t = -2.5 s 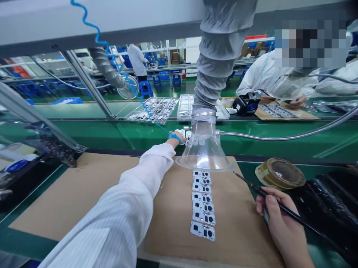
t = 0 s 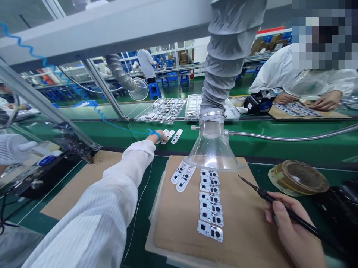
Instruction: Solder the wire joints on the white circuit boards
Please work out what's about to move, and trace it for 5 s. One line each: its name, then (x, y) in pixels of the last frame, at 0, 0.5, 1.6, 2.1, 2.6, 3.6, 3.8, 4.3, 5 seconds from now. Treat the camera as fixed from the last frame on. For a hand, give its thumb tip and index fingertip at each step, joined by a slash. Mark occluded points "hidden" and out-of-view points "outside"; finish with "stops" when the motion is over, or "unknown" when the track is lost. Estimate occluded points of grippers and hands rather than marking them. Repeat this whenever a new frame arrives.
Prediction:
black soldering iron: (284, 209) (290, 215) (290, 213) (280, 208) (259, 202) (238, 200) (238, 199) (228, 185) (223, 186)
solder wire: (140, 203) (140, 203) (140, 203) (140, 203) (140, 203) (172, 214) (171, 213) (162, 209) (163, 214)
white oval circuit board: (177, 136) (177, 136) (177, 136) (153, 133) (169, 167) (170, 170) (170, 170) (172, 173) (174, 171)
white oval circuit board: (164, 136) (170, 155) (182, 177) (181, 174) stops
white oval circuit board: (169, 136) (175, 158) (188, 176) stops
left hand: (169, 138)/(164, 137) (168, 166)/(163, 160) (176, 169)/(171, 172) (155, 137)/(150, 137) (168, 168)/(161, 168) (193, 194)/(205, 191) (192, 193)/(203, 191) (176, 179)/(185, 174) (183, 188)/(194, 179)
right hand: (272, 199)/(268, 195) (274, 201)/(269, 196) (276, 202)/(272, 195) (268, 196)/(262, 193) (240, 190)/(240, 188) (225, 192)/(227, 186) (223, 196)/(228, 188) (219, 176)/(222, 171) (213, 177)/(217, 169)

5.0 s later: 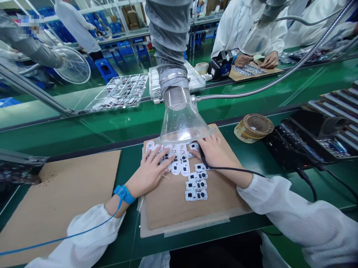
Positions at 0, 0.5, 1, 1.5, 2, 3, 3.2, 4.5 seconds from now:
black soldering iron: (201, 153) (214, 149) (204, 141) (209, 141) (225, 169) (226, 162) (227, 163) (219, 164)
solder wire: (141, 205) (139, 212) (126, 217) (132, 212) (155, 219) (129, 193) stops
left hand: (165, 168)/(174, 156) (166, 169)/(174, 159) (142, 161)/(147, 159) (154, 163)/(152, 172) (186, 169)/(183, 174) (147, 149)/(146, 151) stops
right hand: (192, 148)/(194, 139) (203, 146)/(204, 137) (198, 136)/(197, 135) (201, 136)/(201, 137) (211, 162)/(207, 161) (212, 161)/(215, 156) (211, 161)/(214, 158) (203, 162)/(204, 159)

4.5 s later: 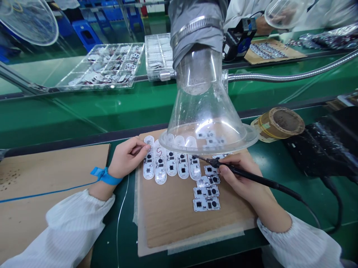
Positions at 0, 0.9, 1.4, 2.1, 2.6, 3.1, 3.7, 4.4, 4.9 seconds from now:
black soldering iron: (241, 172) (231, 169) (231, 171) (226, 171) (221, 167) (215, 166) (216, 165) (212, 168) (214, 172)
solder wire: (121, 203) (118, 199) (119, 200) (117, 201) (111, 198) (112, 198) (110, 199) (111, 199) (105, 198)
left hand: (148, 147)/(145, 150) (141, 142)/(139, 146) (143, 143)/(140, 148) (142, 144)/(139, 149) (132, 139)/(129, 144) (136, 140)/(133, 145) (132, 139)/(130, 144) (135, 140)/(132, 146) (126, 137)/(124, 142)
right hand: (218, 166)/(219, 163) (209, 161)/(210, 160) (208, 162)/(209, 162) (203, 164)/(204, 160) (199, 158)/(201, 158) (193, 158)/(195, 156) (195, 158)/(197, 157) (188, 160)/(191, 157) (191, 160)/(194, 159)

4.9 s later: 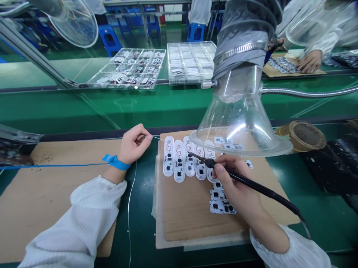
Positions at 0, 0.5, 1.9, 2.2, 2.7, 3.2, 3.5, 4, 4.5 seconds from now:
black soldering iron: (238, 177) (228, 180) (224, 182) (223, 181) (222, 177) (212, 174) (211, 174) (209, 174) (207, 174)
solder wire: (131, 190) (132, 192) (131, 193) (130, 194) (126, 188) stops
right hand: (214, 164)/(215, 163) (204, 168)/(205, 165) (199, 169)/(200, 167) (198, 169)/(199, 168) (198, 163)/(200, 163) (189, 161)/(192, 160) (189, 162)/(191, 161) (187, 162)/(190, 161) (185, 162)/(188, 161)

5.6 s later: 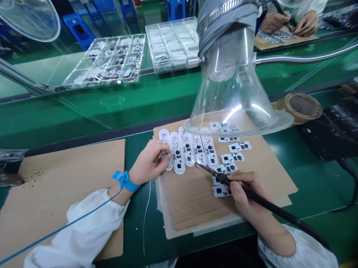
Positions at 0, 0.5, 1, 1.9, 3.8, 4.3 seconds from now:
black soldering iron: (249, 193) (246, 193) (246, 192) (239, 191) (280, 152) (274, 148)
solder wire: (148, 199) (149, 200) (149, 201) (148, 200) (157, 208) (195, 217)
brown cardboard sheet: (221, 173) (221, 173) (221, 173) (221, 173) (216, 143) (212, 139)
left hand: (170, 153)/(169, 157) (170, 153)/(170, 157) (170, 154)/(170, 158) (169, 154)/(169, 158) (150, 138)/(157, 144) (209, 141)/(216, 131)
right hand: (227, 181)/(228, 179) (222, 181)/(223, 179) (223, 180)/(223, 178) (219, 184)/(219, 177) (264, 148)/(266, 134) (258, 144)/(261, 131)

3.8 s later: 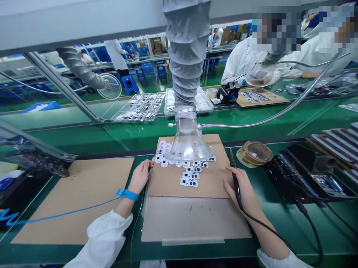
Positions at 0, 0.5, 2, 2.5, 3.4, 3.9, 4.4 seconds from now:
black soldering iron: (235, 182) (232, 179) (226, 175) (239, 189) (238, 193) (236, 203) (246, 213)
solder wire: (140, 208) (157, 206) (142, 223) (142, 223) (142, 223) (174, 188) (173, 189)
brown cardboard sheet: (190, 168) (191, 166) (188, 158) (190, 170) (190, 192) (190, 196) (190, 196)
left hand: (148, 158)/(153, 164) (187, 166)/(194, 160) (143, 142)/(147, 144) (146, 175)/(152, 174) (157, 171)/(162, 172) (184, 175)/(183, 176) (187, 177)/(184, 179)
right hand: (225, 177)/(226, 167) (222, 174)/(224, 165) (220, 171)/(224, 160) (230, 181)/(229, 171) (227, 189)/(226, 177) (222, 196)/(227, 188) (226, 201)/(227, 199)

